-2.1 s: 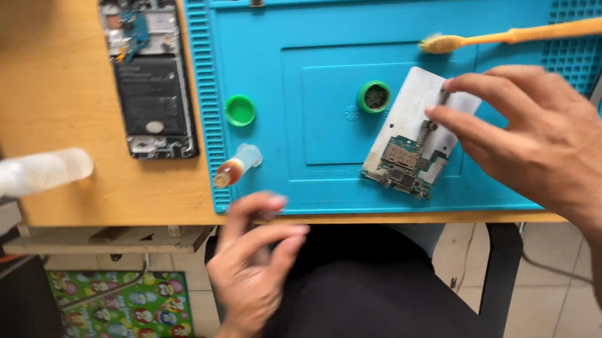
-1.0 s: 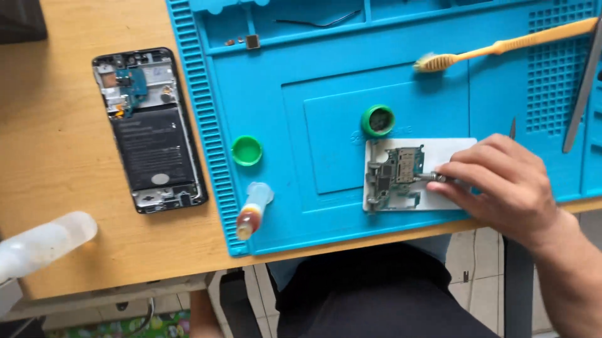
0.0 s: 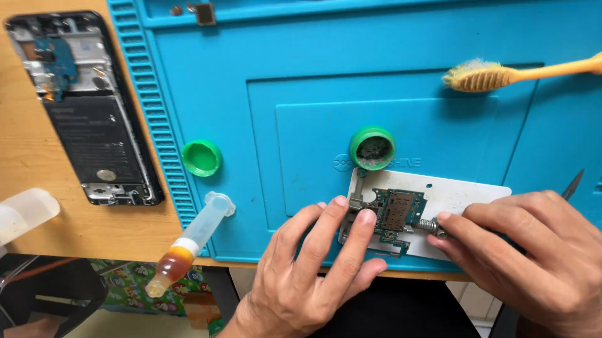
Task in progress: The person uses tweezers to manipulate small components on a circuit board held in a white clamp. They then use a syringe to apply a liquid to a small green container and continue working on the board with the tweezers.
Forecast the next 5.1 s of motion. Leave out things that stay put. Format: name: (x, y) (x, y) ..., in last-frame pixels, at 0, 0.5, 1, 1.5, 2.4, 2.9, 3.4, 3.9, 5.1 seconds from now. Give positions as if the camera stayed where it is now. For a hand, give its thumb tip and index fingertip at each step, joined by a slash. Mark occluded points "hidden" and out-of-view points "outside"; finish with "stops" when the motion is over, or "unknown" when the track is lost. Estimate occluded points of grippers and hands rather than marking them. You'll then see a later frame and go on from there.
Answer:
left hand: (384, 267)/(367, 219) (377, 270)/(364, 212) (375, 266)/(366, 211) (371, 273)/(366, 217) (370, 274)/(369, 214) (372, 272)/(377, 219) (368, 269)/(368, 210) (373, 264)/(375, 213) (373, 272)/(377, 218)

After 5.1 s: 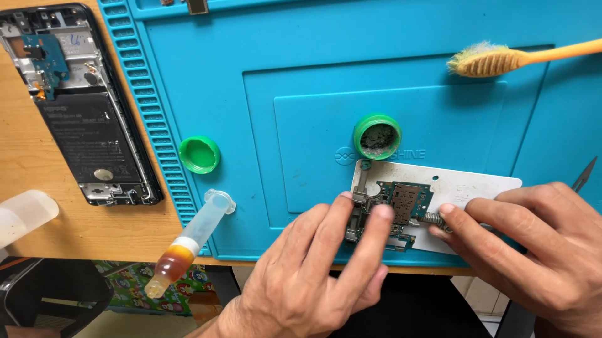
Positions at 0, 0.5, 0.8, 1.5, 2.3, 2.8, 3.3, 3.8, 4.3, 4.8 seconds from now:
left hand: (376, 267)/(379, 210) (358, 261)/(372, 212) (358, 262)/(377, 214) (356, 256)/(374, 207) (357, 261)/(375, 211) (356, 268)/(372, 217) (354, 265)/(371, 215) (350, 268)/(375, 217) (360, 272)/(364, 213) (372, 273)/(365, 208)

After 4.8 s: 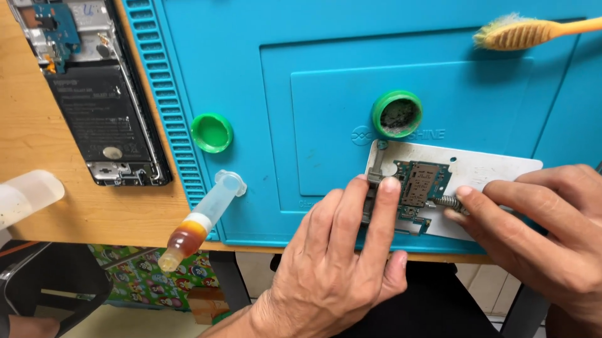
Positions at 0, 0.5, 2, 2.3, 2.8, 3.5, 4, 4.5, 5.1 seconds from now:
white clamp holding a circuit board: (451, 192) (452, 195) (447, 195) (449, 196) (449, 198) (452, 200) (447, 199) (445, 200) (467, 235)
left hand: (397, 252)/(390, 186) (380, 253)/(397, 194) (392, 262)/(390, 199) (378, 249)/(393, 200) (381, 242)/(406, 181) (393, 259)/(424, 188) (387, 236)/(405, 203) (342, 251)/(347, 205) (370, 227)/(364, 186)
right hand: (458, 211)/(468, 192) (459, 214)/(471, 195) (457, 215)/(466, 196) (458, 212)/(469, 196) (459, 213)/(469, 195) (461, 214)/(471, 198) (459, 213)/(469, 200) (464, 212)/(469, 198) outside

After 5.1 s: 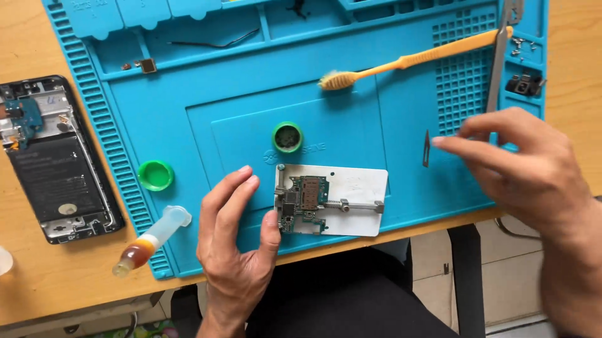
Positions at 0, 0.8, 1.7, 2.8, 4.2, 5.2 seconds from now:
small thin metal blade: (426, 148) (440, 157) (277, 136) (281, 132) stops
left hand: (267, 210)/(253, 180) (255, 194)/(240, 159) (257, 154)/(245, 113) (275, 138)/(247, 91) (273, 140)/(249, 91) (280, 144)/(250, 92)
right hand: (463, 140)/(440, 140) (445, 167)/(448, 152) (293, 137)/(280, 126) (283, 134)/(283, 130) (285, 116)/(286, 120) (286, 115)/(288, 121)

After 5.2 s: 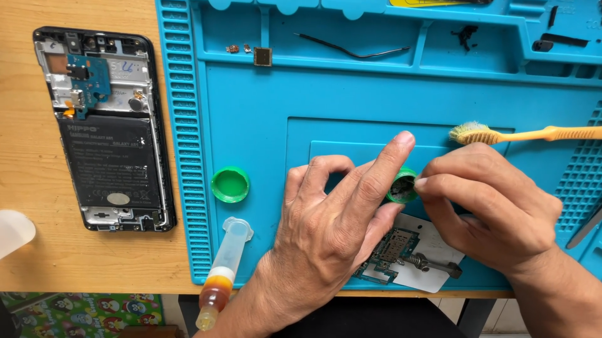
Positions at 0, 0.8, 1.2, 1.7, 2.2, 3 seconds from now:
small thin metal blade: (410, 189) (455, 217) (486, 209) (429, 201) (420, 192) (421, 194)
left hand: (391, 194)/(404, 144) (446, 227)/(439, 221) (419, 246)/(424, 241) (391, 210)/(394, 205) (395, 218)/(399, 209) (396, 214)/(400, 205)
right hand: (426, 176)/(426, 183) (479, 214)/(497, 204) (522, 204)/(544, 200) (442, 198)/(443, 203) (435, 188)/(431, 191) (433, 190)/(432, 194)

